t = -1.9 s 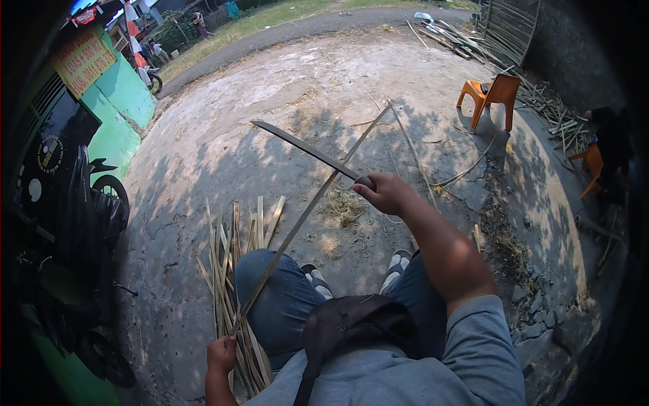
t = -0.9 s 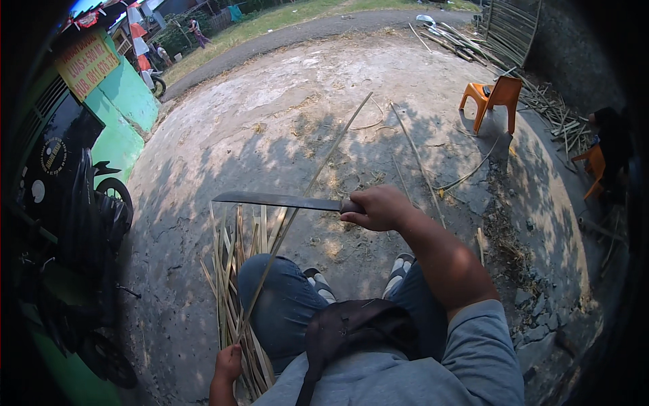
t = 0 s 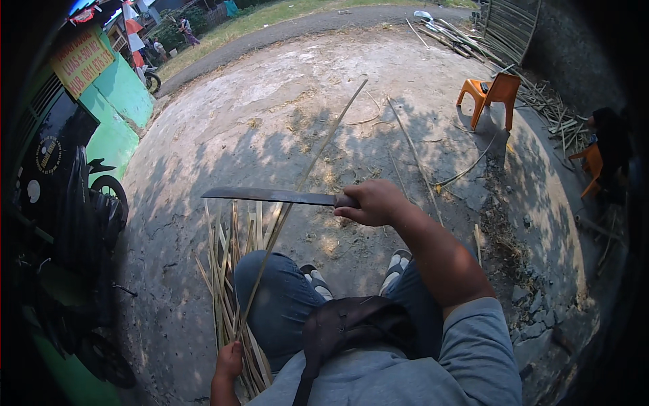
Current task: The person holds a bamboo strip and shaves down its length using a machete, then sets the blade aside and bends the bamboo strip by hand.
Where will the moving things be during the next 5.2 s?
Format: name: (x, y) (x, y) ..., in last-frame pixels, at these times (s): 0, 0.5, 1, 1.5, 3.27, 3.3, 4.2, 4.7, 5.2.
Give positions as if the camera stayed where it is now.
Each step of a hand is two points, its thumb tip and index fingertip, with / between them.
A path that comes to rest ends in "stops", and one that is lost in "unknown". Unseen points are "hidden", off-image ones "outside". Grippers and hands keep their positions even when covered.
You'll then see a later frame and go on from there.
machete: (281, 196) (289, 195) (293, 172) (303, 160) (303, 159) (304, 158) (292, 177) (292, 178) (300, 177)
right hand: (339, 210)/(355, 201) (344, 211)/(361, 202) (344, 199)/(359, 196) (350, 190)/(365, 189) (364, 192)/(361, 189) (365, 191)/(362, 188) (363, 199)/(362, 196) (364, 196)/(362, 191) (373, 190)/(371, 188)

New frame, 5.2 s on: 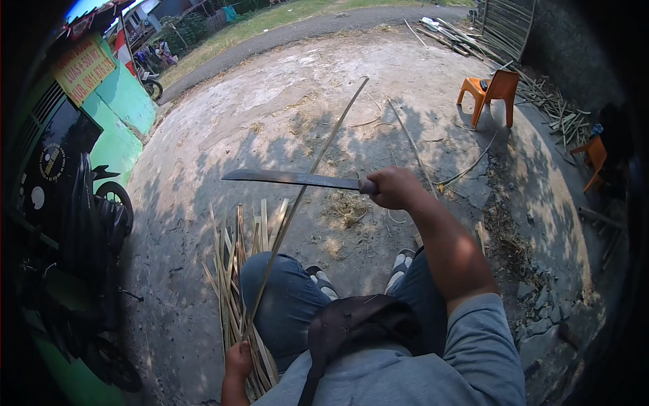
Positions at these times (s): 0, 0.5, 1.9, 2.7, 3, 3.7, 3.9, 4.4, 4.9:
machete: (301, 179) (285, 199) (308, 151) (278, 220) (297, 174) (311, 153) (273, 227) (294, 169) (310, 148)
right hand: (373, 189)/(371, 187) (361, 206)/(358, 203) (358, 198)/(359, 192) (351, 219)/(351, 216) (361, 201)/(359, 198) (366, 196)/(364, 192) (349, 223)/(348, 219) (360, 202)/(360, 198) (368, 190)/(366, 186)

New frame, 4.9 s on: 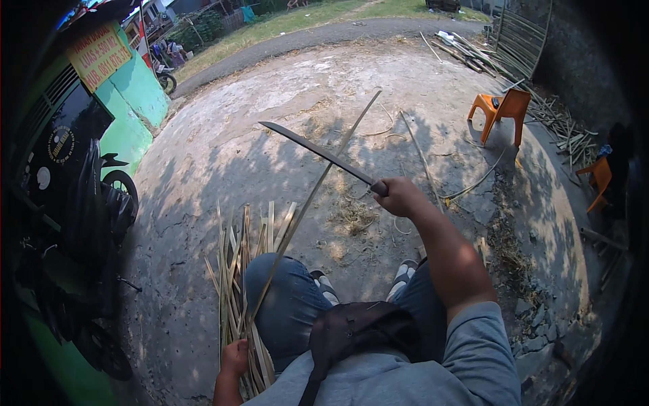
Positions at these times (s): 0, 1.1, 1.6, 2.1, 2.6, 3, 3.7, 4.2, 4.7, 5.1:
machete: (324, 153) (273, 239) (302, 190) (319, 166) (286, 227) (341, 148) (324, 159) (296, 201) (285, 223) (328, 153)
long thin bamboo strip: (305, 207) (306, 204) (301, 223) (309, 219) (308, 221) (307, 218) (300, 214) stops
right hand: (379, 199)/(377, 195) (351, 230)/(355, 226) (368, 216)/(371, 210) (372, 205)/(374, 198) (357, 225)/(364, 220) (381, 197)/(383, 190) (374, 203)/(375, 198) (367, 213)/(366, 209) (360, 228)/(359, 225) (374, 202)/(376, 196)

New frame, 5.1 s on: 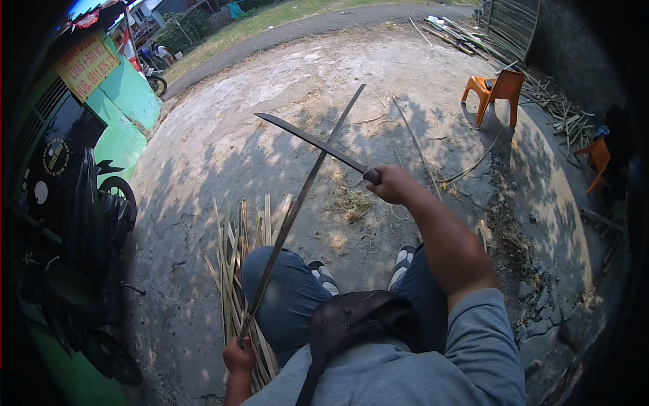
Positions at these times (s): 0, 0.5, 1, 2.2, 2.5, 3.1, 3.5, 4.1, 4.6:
machete: (318, 143) (277, 229) (285, 185) (282, 211) (326, 95) (430, 77) (318, 116) (262, 226) (532, 91)
long thin bamboo strip: (296, 206) (289, 202) (288, 199) (287, 199) (296, 202) (290, 198) (285, 197) (291, 198) (293, 208)
left hand: (250, 335)/(244, 345) (251, 336)/(250, 343) (251, 335)/(249, 342) (253, 334)/(250, 342) (260, 335)/(258, 344) (258, 334)/(258, 342) (260, 333)/(260, 341) stops
right hand: (368, 189)/(369, 183) (352, 213)/(351, 211) (357, 204)/(358, 200) (358, 210)/(358, 206) (373, 167)/(382, 164) (420, 200)/(423, 201) (385, 217)/(391, 204) (374, 241)/(381, 222) (439, 222)/(450, 199)

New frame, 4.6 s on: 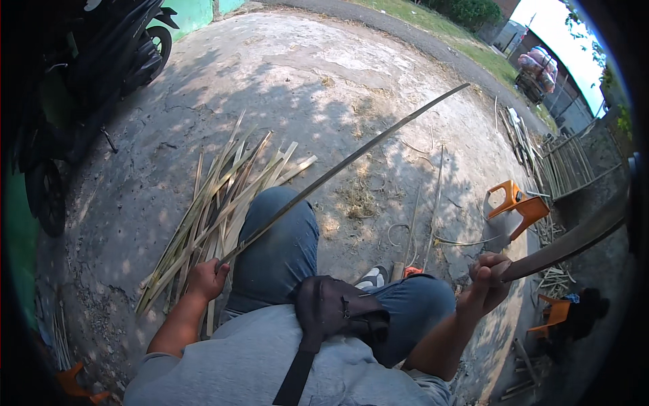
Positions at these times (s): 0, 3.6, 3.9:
long thin bamboo strip: (335, 171) (312, 187) (319, 183)
left hand: (230, 263)/(218, 271) (233, 253)/(214, 261) (232, 251)/(214, 261)

